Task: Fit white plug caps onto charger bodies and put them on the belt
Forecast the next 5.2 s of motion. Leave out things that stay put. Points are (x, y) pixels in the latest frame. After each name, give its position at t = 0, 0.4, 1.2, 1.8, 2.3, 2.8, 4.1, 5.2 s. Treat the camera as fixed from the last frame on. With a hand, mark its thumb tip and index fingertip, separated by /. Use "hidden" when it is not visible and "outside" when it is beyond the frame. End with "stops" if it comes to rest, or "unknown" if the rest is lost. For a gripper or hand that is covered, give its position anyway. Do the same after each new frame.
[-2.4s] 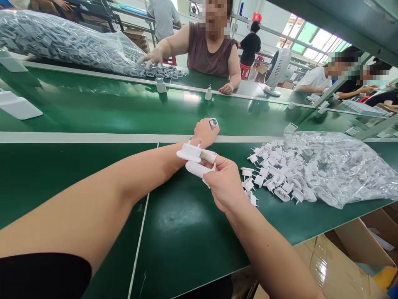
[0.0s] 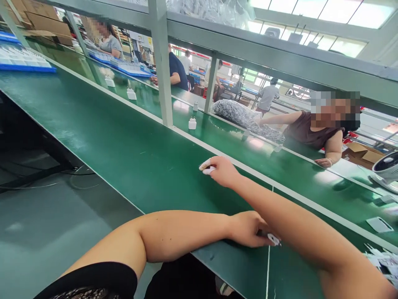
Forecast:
red square card with grey back: (259, 197) (306, 219) (285, 222) (289, 220) (290, 220) (281, 224) hidden (249, 208)
white two-pin plug cap: (273, 239) (278, 216) (286, 215) (286, 219) (290, 222) (289, 224) (298, 228) (307, 225)
left hand: (281, 254)/(279, 245) (281, 218)/(275, 216) (283, 218)/(277, 220) (286, 222)/(278, 224) (288, 225)/(281, 228) (288, 227)/(280, 229) (295, 233)/(287, 221) (301, 234)/(292, 225)
right hand: (208, 172)/(200, 171) (298, 222)/(300, 205) (295, 226)/(289, 218) (302, 227)/(288, 225) (306, 230)/(291, 220) (296, 230)/(286, 222) (284, 233)/(283, 224) (307, 229)/(295, 218)

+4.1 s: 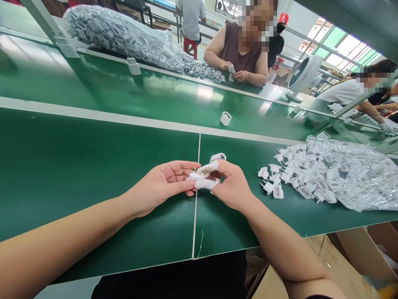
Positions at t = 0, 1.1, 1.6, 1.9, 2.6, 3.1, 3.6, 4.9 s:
white charger body: (218, 159) (215, 165) (213, 165) (212, 166) (214, 164) (117, 85) outside outside
white two-pin plug cap: (197, 176) (218, 163) (215, 164) (213, 164) (215, 158) (105, 70) hidden hidden
white charger body: (226, 119) (226, 119) (226, 119) (226, 119) (226, 119) (226, 119) (181, 108) (211, 166)
white two-pin plug cap: hidden hidden hidden hidden hidden (270, 172) (243, 138) (216, 163)
left hand: (201, 181)/(203, 167) (223, 171)/(219, 165) (221, 171)/(217, 166) (220, 171)/(218, 167) (220, 165)/(218, 161) (151, 88)/(129, 94) (189, 119)/(182, 114) (222, 170)/(218, 171)
right hand: (197, 183)/(198, 173) (228, 163)/(216, 159) (231, 163)/(218, 159) (232, 163)/(219, 159) (233, 168)/(234, 144) (274, 178)/(269, 174) (241, 149)/(243, 132) (228, 163)/(217, 162)

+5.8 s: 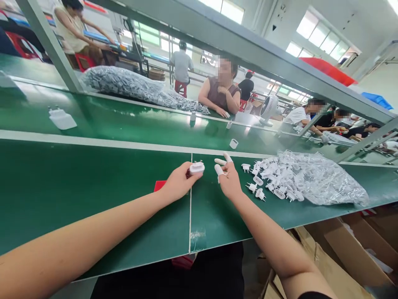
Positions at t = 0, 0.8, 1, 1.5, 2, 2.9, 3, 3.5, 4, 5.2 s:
red square card with grey back: (160, 185) (159, 186) (158, 188) (162, 192) (168, 158) (170, 169) (165, 179) stops
white charger body: (197, 170) (152, 151) (150, 150) (150, 145) (157, 147) (151, 145) (145, 143) (140, 136) (137, 131) (137, 131)
white two-pin plug cap: (197, 166) (158, 148) (156, 149) (154, 145) (162, 149) (145, 140) (140, 140) (136, 132) (133, 125) hidden
white charger body: (234, 144) (234, 144) (234, 144) (234, 144) (234, 144) (234, 144) (234, 144) (234, 144) (234, 144) (206, 177)
white two-pin plug cap: hidden hidden hidden hidden hidden hidden hidden hidden (246, 166) (206, 168)
left hand: (202, 172)/(198, 170) (165, 155)/(162, 145) (164, 155)/(162, 144) (143, 144)/(158, 139) (154, 151)/(162, 143) (151, 143)/(156, 145) (155, 145)/(150, 144) unknown
right hand: (214, 170)/(214, 159) (171, 189)/(158, 184) (166, 191)/(154, 188) (165, 197)/(156, 193) (174, 163)/(164, 156) (174, 170)/(168, 167) (169, 182)/(166, 179) (210, 179)/(206, 171) (250, 171)/(247, 165) (215, 172)/(209, 169)

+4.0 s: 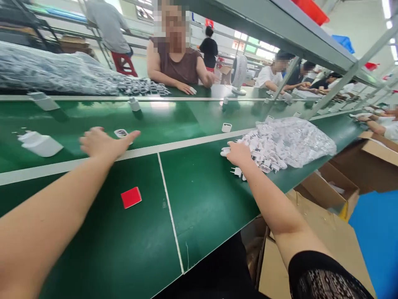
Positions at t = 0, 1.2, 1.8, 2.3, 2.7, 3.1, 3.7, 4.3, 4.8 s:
white charger body: (121, 135) (151, 179) (147, 183) (151, 186) (118, 147) (91, 136) outside stops
white two-pin plug cap: (226, 151) (180, 175) (176, 177) (177, 177) (132, 137) (89, 130) outside stops
white charger body: (227, 127) (227, 127) (227, 127) (227, 127) (227, 127) (227, 127) (177, 134) (185, 180) (183, 180)
white two-pin plug cap: hidden hidden hidden hidden (238, 170) (221, 152) (209, 149) (201, 162) (198, 166)
right hand: (232, 154)/(228, 147) (191, 171)/(182, 170) (187, 173)/(181, 175) (195, 173)/(188, 175) (239, 178)/(234, 170) (220, 157)/(215, 149) (209, 147)/(205, 147) (197, 166)/(198, 158) (197, 167)/(198, 154)

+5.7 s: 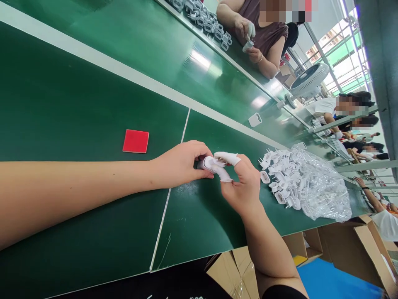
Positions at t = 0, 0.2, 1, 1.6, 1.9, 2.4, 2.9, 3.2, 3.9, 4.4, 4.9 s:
white charger body: (205, 164) (204, 164) (207, 150) (129, 42) (102, 27) (102, 27) (102, 27) (102, 27) hidden hidden hidden
white two-pin plug cap: (210, 163) (210, 162) (207, 143) (125, 27) (94, 5) (94, 5) (94, 5) (94, 5) hidden hidden hidden
white charger body: (255, 120) (255, 120) (255, 120) (255, 120) (255, 120) (247, 103) (244, 172) (237, 167) (218, 163) stops
white two-pin plug cap: hidden hidden hidden (266, 174) (263, 173) (264, 164) (280, 169) (256, 160) (223, 161) stops
left hand: (218, 174)/(210, 166) (218, 175)/(209, 167) (219, 160)/(212, 151) (144, 51)/(123, 29) (199, 74)/(190, 48) (232, 116)/(225, 105) (223, 176)/(222, 156) (221, 173)/(222, 161) (223, 172)/(219, 165) stops
right hand: (222, 165)/(215, 156) (222, 165)/(214, 158) (225, 164)/(232, 147) (243, 167)/(241, 160) (242, 175)/(241, 161) (240, 159)/(239, 150) (242, 162)/(240, 147) (238, 162)/(238, 149) (230, 166)/(225, 157) (230, 165)/(219, 156) (230, 167)/(220, 158)

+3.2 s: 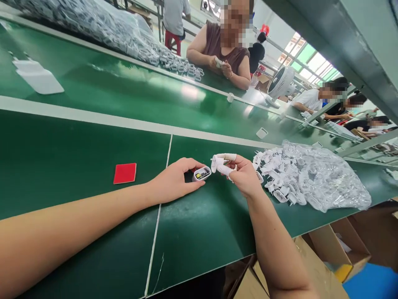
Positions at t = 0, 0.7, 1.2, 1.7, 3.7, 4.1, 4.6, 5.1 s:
white charger body: (201, 174) (191, 175) (189, 176) (190, 176) (159, 105) (163, 106) stops
white two-pin plug cap: (217, 164) (198, 172) (196, 173) (197, 173) (158, 97) (163, 97) stops
white charger body: (262, 133) (262, 133) (262, 133) (262, 133) (262, 133) (262, 133) (194, 145) (189, 178)
white two-pin plug cap: hidden hidden hidden hidden (227, 152) (225, 158) (226, 153) (210, 171)
left hand: (205, 184)/(206, 173) (206, 182)/(204, 177) (205, 181)/(202, 179) (206, 182)/(204, 178) (153, 108)/(136, 103) (203, 123)/(188, 106) (204, 152)/(203, 136) (200, 188)/(200, 176)
right hand: (216, 170)/(216, 159) (209, 175)/(201, 168) (211, 174)/(200, 169) (214, 176)/(202, 170) (229, 151)/(230, 145) (220, 160)/(223, 149) (225, 151)/(225, 153) (213, 172)/(209, 163)

